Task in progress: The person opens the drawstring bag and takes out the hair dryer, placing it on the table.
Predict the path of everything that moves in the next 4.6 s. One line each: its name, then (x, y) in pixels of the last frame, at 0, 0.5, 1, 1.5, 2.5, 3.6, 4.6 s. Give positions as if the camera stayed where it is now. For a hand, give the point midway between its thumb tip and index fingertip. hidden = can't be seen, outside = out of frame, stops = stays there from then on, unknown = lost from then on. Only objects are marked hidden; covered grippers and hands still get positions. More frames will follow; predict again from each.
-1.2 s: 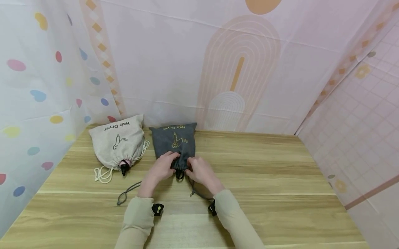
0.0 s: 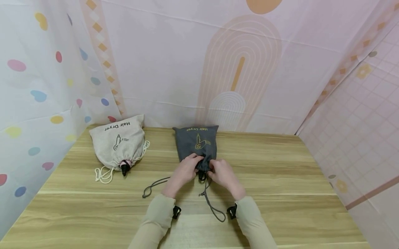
dark gray drawstring bag: (197, 145) (211, 146) (211, 146) (210, 146) (211, 147) stops
white hair dryer with black cord: (202, 176) (210, 176) (213, 175) stops
left hand: (191, 163) (200, 164) (199, 165) (197, 165) (194, 163) (188, 164) (191, 168)
right hand: (200, 170) (208, 172) (208, 172) (209, 172) (215, 171) (226, 170) (227, 170)

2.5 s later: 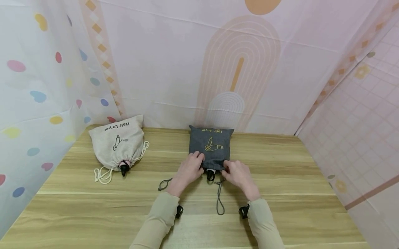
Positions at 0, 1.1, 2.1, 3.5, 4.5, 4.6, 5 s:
white hair dryer with black cord: (211, 173) (211, 173) (211, 173) (216, 168) (226, 169) (226, 169) (229, 169)
left hand: (193, 163) (187, 164) (191, 168) (187, 165) (190, 155) (191, 155) (190, 152)
right hand: (215, 171) (226, 170) (226, 170) (208, 168) (217, 169) stops

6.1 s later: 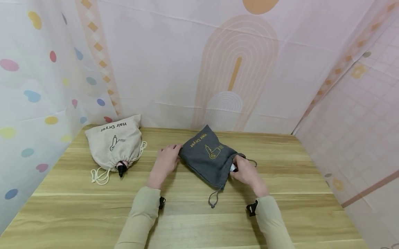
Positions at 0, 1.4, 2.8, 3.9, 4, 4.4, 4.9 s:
dark gray drawstring bag: (209, 156) (211, 160) (214, 162) (214, 163) stops
white hair dryer with black cord: (233, 167) (240, 167) (243, 168) (245, 169) stops
left hand: (173, 152) (167, 159) (184, 155) (175, 166) (174, 165) (172, 166) (172, 168)
right hand: (222, 168) (230, 168) (230, 168) (232, 168) stops

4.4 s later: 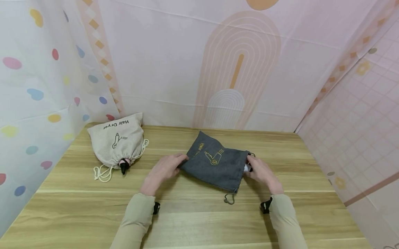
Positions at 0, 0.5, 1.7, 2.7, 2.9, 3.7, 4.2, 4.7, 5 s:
dark gray drawstring bag: (214, 163) (214, 164) (216, 173) stops
left hand: (174, 164) (174, 166) (192, 148) (185, 147) (184, 148) (187, 173) (186, 186) (184, 181) (182, 178)

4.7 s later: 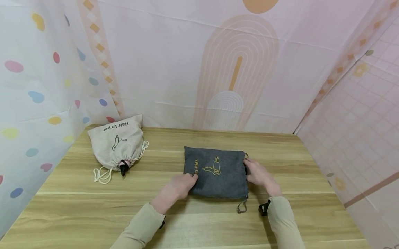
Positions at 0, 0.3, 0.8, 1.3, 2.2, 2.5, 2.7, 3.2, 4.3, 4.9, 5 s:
dark gray drawstring bag: (215, 174) (215, 172) (215, 172) (214, 172) (213, 171) (212, 172) (212, 172) (211, 175) (207, 174) stops
left hand: (183, 182) (181, 179) (176, 177) (171, 174) (172, 175) (190, 163) (195, 157) (200, 149) (190, 146) (193, 160) (194, 165)

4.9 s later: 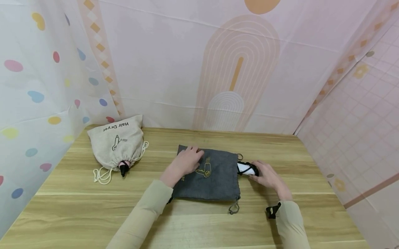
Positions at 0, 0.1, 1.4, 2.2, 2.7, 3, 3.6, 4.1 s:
dark gray drawstring bag: (207, 174) (207, 174) (209, 165) (207, 163) (207, 162) (207, 162) (204, 169) (198, 174)
white hair dryer with black cord: (244, 169) (244, 169) (245, 166) (241, 168) (241, 169) (240, 169) (237, 173) (234, 174)
left hand: (193, 160) (194, 165) (186, 173) (181, 171) (179, 168) (178, 167) (192, 164) (204, 155)

